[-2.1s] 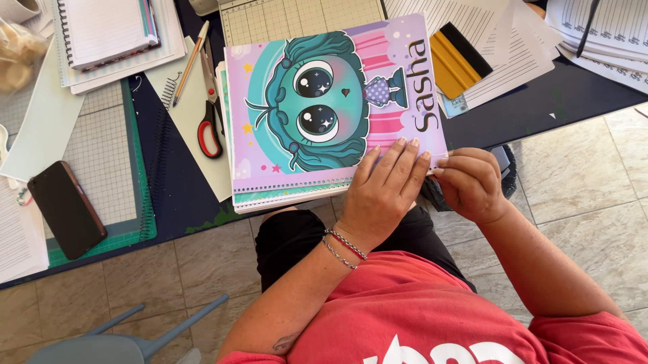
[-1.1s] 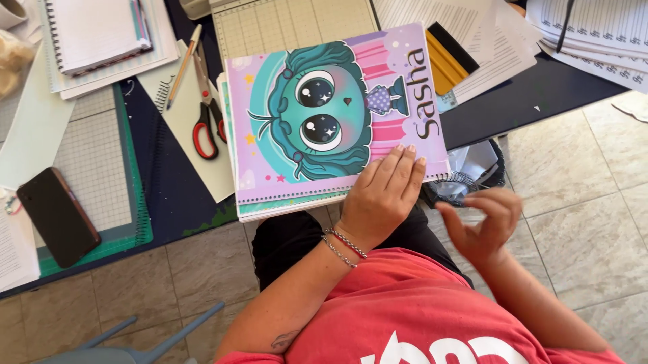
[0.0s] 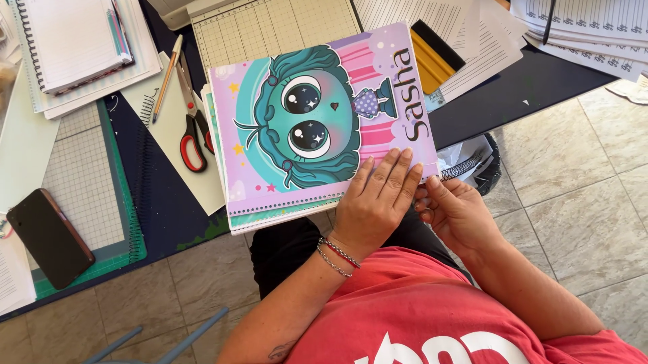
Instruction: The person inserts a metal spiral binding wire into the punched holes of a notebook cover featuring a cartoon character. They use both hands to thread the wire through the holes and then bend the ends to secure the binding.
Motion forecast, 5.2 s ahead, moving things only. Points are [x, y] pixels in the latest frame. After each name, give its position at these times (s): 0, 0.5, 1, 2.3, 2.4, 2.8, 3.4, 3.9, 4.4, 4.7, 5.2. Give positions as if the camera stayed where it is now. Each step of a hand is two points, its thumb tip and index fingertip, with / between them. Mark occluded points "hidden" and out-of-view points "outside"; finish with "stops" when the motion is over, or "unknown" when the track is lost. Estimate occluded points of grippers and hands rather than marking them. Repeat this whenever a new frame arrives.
purple Sasha cartoon notebook: [324, 122] [323, 123] [325, 123] [317, 119] [316, 118] [317, 105] [319, 117] [323, 121] [329, 112] [326, 112] [315, 130]
black spiral binding coil: [458, 170] [457, 171] [457, 171] [461, 168] [457, 166] [458, 166] [458, 155] [457, 161] [454, 165] stops
left hand: [410, 186]/[421, 165] [402, 186]/[407, 160] [393, 190]/[399, 165] [396, 169]/[416, 170] [399, 168]/[414, 169] [415, 170]/[415, 176] [398, 184]/[408, 167] [396, 180]/[410, 159] [281, 199]/[229, 153] [291, 226]/[218, 173] [296, 231]/[214, 184]
right hand: [430, 181]/[426, 190] [431, 187]/[427, 191] [431, 184]/[427, 189] [439, 172]/[439, 186] [440, 170]/[436, 184] [438, 167]/[434, 174] [438, 174]/[444, 180] [434, 172]/[434, 179] [444, 176]/[461, 144] [405, 192]/[426, 111] [367, 140]/[375, 73]

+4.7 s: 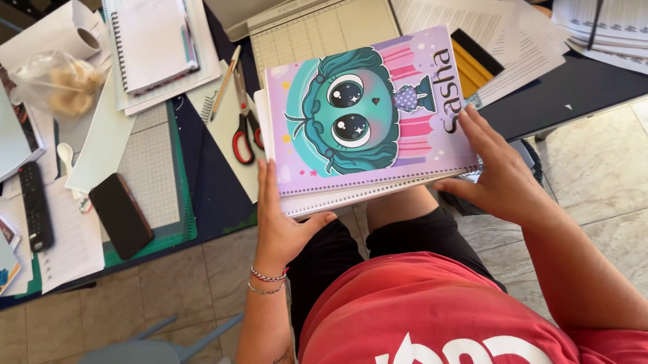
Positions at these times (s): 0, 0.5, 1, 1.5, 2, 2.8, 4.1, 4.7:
purple Sasha cartoon notebook: [369, 111] [357, 126] [351, 133] [357, 133] [350, 139] [362, 126] stops
left hand: [330, 215]/[269, 162] [334, 219]/[266, 171] [335, 218]/[258, 185] [333, 218]/[265, 186] [313, 233]/[255, 180] [312, 208]/[262, 149] [339, 223]/[284, 169] [439, 162]/[451, 137]
right hand: [440, 189]/[464, 112] [405, 137]/[416, 76] [309, 94]/[309, 68] [310, 90]/[311, 74] [383, 51]/[377, 24] [435, 105]/[446, 57] [478, 119]/[502, 69] [467, 173]/[472, 163]

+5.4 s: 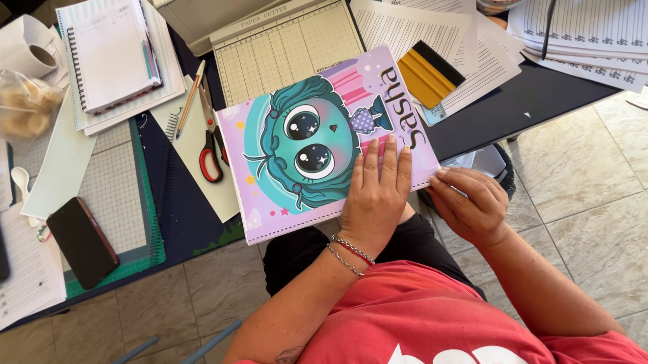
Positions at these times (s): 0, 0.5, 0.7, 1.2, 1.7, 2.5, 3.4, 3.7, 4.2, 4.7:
left hand: [396, 173]/[407, 148] [398, 169]/[405, 147] [403, 169]/[409, 150] [400, 176]/[413, 149] [399, 169]/[405, 150] [397, 172]/[405, 152] [412, 182]/[415, 171] [412, 183]/[415, 172] [409, 182]/[415, 173] [412, 190]/[418, 181]
right hand: [430, 183]/[431, 183] [433, 182]/[429, 178] [445, 187]/[435, 172] [446, 183]/[441, 175] [433, 186]/[427, 180] stops

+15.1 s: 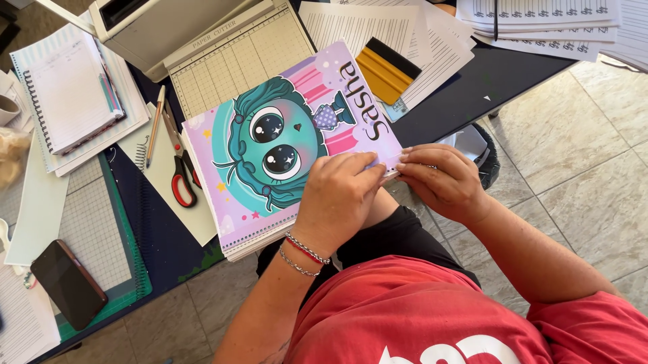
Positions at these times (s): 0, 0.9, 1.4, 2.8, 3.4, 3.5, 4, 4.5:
black spiral binding coil: hidden [397, 161] [395, 166] [398, 167] [415, 165] [415, 168] [417, 168] [418, 176]
left hand: [383, 181]/[383, 169] [367, 157]/[372, 159] [373, 163]/[371, 165] [379, 168]/[382, 158] [387, 187]/[387, 165] [382, 184]/[387, 167] [378, 186]/[383, 169] [376, 191]/[384, 173]
right hand: [400, 171]/[399, 166] [393, 164]/[391, 153] [393, 165]/[392, 157] [395, 167]/[396, 165] [398, 172]/[396, 163] [398, 173]/[396, 168] [399, 176]/[396, 162] [399, 177]/[394, 172]

